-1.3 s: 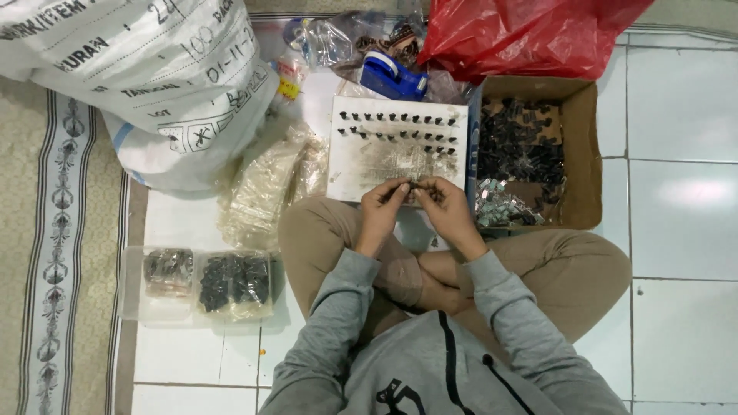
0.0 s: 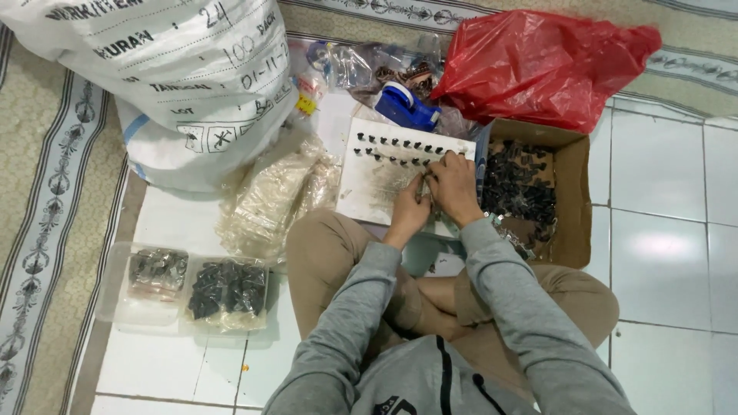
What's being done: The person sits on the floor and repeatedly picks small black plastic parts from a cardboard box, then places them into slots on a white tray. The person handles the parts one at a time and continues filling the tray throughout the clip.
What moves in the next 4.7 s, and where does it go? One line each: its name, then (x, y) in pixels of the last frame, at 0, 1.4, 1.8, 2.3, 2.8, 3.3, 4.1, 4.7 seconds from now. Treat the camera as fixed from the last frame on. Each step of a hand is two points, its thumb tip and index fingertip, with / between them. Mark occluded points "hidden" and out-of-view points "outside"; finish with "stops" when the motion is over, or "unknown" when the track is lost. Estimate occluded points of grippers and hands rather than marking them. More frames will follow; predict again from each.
small black plastic part: hidden hidden hidden hidden hidden (532, 189) (436, 205) (432, 207)
left hand: (427, 194)/(421, 174) (515, 194)/(510, 194) (502, 191)/(501, 186) (519, 191)/(523, 192) (514, 208)/(515, 207) (536, 190)/(534, 189) (426, 206)/(430, 200) (425, 207)/(429, 201)
right hand: (428, 179)/(431, 173) (525, 214)/(522, 214) (515, 207)/(510, 216) (531, 197)/(525, 202) (538, 207)/(532, 214) (552, 179)/(545, 181) (449, 207)/(444, 205) (442, 208)/(437, 209)

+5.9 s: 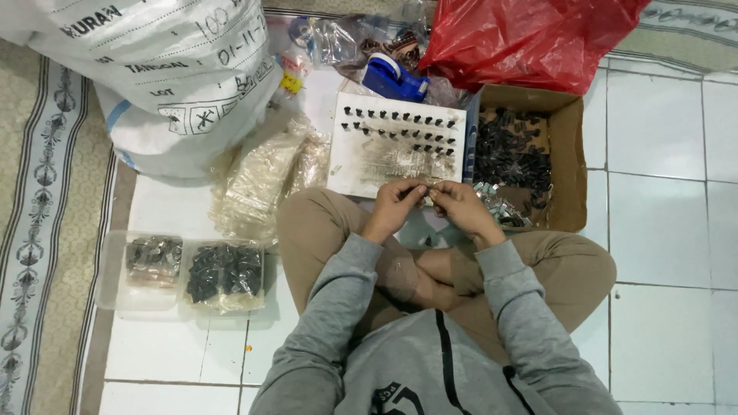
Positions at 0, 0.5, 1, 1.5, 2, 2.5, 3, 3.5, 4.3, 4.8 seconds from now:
small black plastic part: (426, 189) (414, 181) (405, 152) (404, 149) (403, 148) (410, 146) stops
left hand: (423, 187)/(426, 183) (411, 180)/(417, 175) (403, 169)/(398, 150) (402, 167)/(397, 149) (404, 170)/(396, 149) (425, 184)/(421, 193) (500, 184)/(509, 173) (486, 164)/(485, 163) (506, 167)/(508, 165) (505, 170)/(505, 165)
right hand: (434, 193)/(429, 197) (417, 183)/(419, 181) (412, 152)/(412, 149) (407, 150)/(409, 147) (406, 151)/(407, 144) (492, 146)/(496, 140) (517, 200)/(515, 202) (518, 181)/(512, 189) (520, 168)/(515, 169) (531, 174)/(525, 179)

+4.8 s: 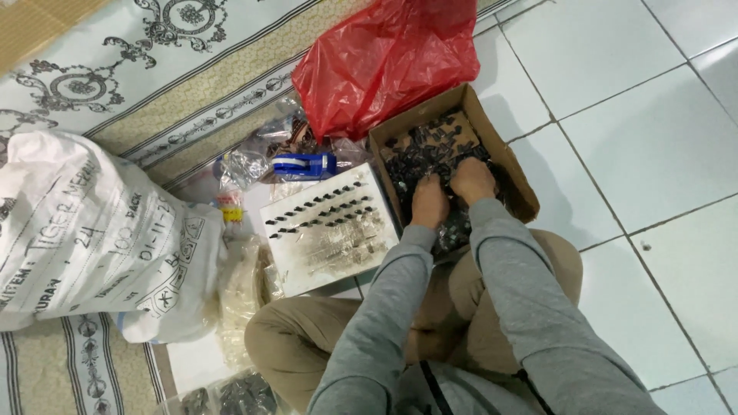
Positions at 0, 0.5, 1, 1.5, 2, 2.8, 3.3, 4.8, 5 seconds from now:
small black plastic part: hidden (376, 223) (374, 243) (378, 249) (378, 246) (334, 232) (319, 227) (328, 223) (328, 223)
left hand: (436, 188)/(436, 181) (372, 227)/(376, 220) (371, 248)/(375, 242) (372, 249)/(376, 245) (366, 249)/(371, 242) (326, 259)/(318, 245) (321, 255)/(312, 237) (418, 250)/(416, 244) (433, 226)/(429, 223)
right hand: (461, 179)/(458, 188) (410, 199)/(407, 201) (383, 242)/(379, 242) (382, 251)/(377, 253) (383, 246)/(380, 250) (330, 234)/(328, 228) (323, 229)/(321, 227) (456, 202)/(459, 195) (457, 208)/(465, 203)

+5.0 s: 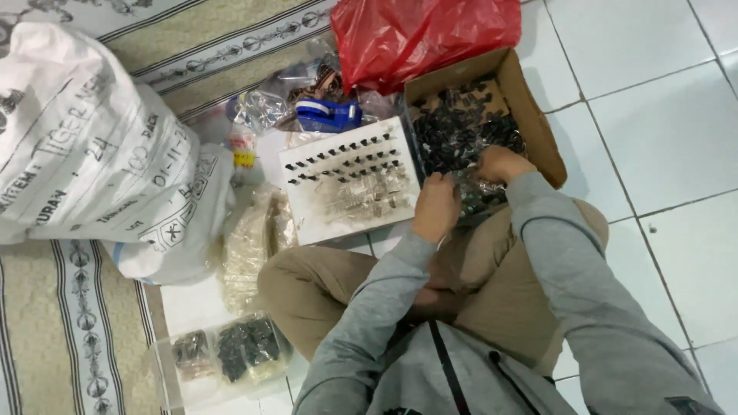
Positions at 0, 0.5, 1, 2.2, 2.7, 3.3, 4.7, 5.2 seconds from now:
small black plastic part: hidden hidden hidden hidden (467, 142) (377, 199) (371, 198) (343, 181)
left hand: (454, 189)/(450, 186) (461, 146)/(459, 147) (468, 134)/(468, 136) (475, 153)/(477, 154) (473, 145)/(472, 142) (368, 208)/(368, 202) (358, 204)/(360, 196) (342, 207)/(331, 191)
right hand: (475, 176)/(481, 174) (488, 166)/(491, 175) (489, 159)/(488, 171) (492, 150)/(489, 158) (499, 135)/(496, 144) (408, 193)/(405, 190) (363, 202)/(364, 199) (336, 184)/(335, 181)

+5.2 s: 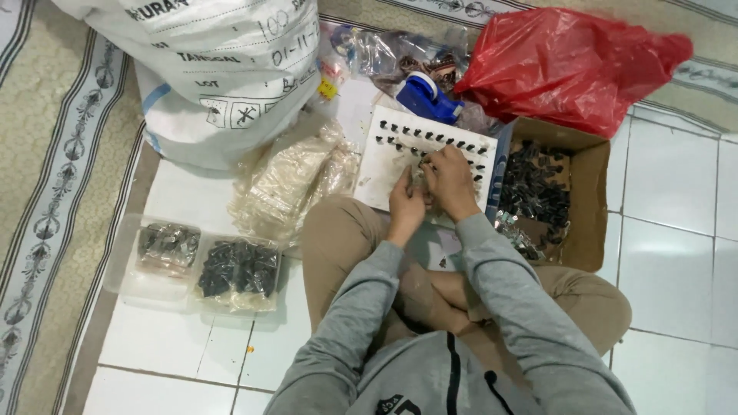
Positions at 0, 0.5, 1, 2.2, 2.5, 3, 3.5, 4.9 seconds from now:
left hand: (416, 187)/(409, 168) (417, 184)/(410, 164) (414, 187)/(404, 166) (466, 227)/(459, 227) (508, 226)/(508, 226) (517, 195)/(518, 187) (517, 184)/(521, 181) (528, 197)/(529, 193)
right hand: (425, 164)/(426, 161) (415, 164)/(417, 162) (427, 161)/(431, 156) (521, 228)/(524, 224) (553, 214)/(554, 210) (545, 210)/(542, 206) (538, 200)/(530, 207) (526, 197)/(521, 201)

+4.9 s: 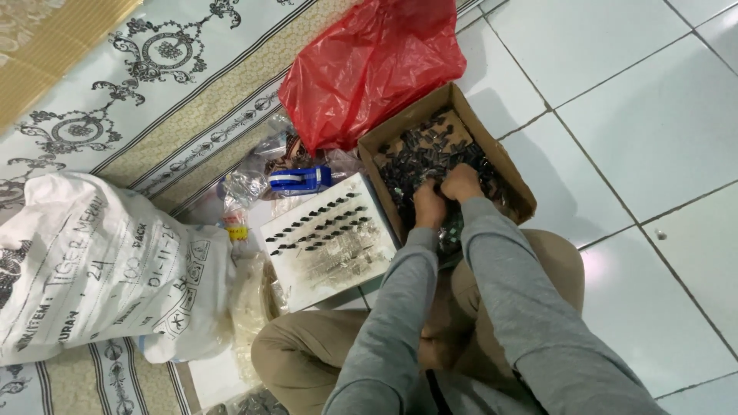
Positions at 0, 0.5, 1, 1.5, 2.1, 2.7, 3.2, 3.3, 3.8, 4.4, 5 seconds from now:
small black plastic part: hidden hidden (365, 251) (331, 280) (323, 286) (330, 287) (324, 290) (325, 289) (312, 285) (301, 265) (297, 270)
left hand: (437, 192)/(440, 184) (438, 190)/(439, 186) (365, 252)/(369, 244) (329, 288)/(329, 279) (323, 291)/(321, 282) (328, 289)/(326, 281) (324, 288)/(324, 280) (325, 289)/(325, 281) (312, 288)/(312, 280) (328, 274)/(315, 262) (309, 287)/(297, 269)
right hand: (449, 182)/(449, 188) (460, 171)/(457, 179) (404, 215)/(403, 205) (333, 280)/(328, 273) (327, 287)/(324, 283) (335, 286)/(331, 282) (323, 294)/(320, 288) (323, 296)/(320, 291) (313, 289)/(312, 283) (294, 271)/(288, 270) (299, 267)/(294, 262)

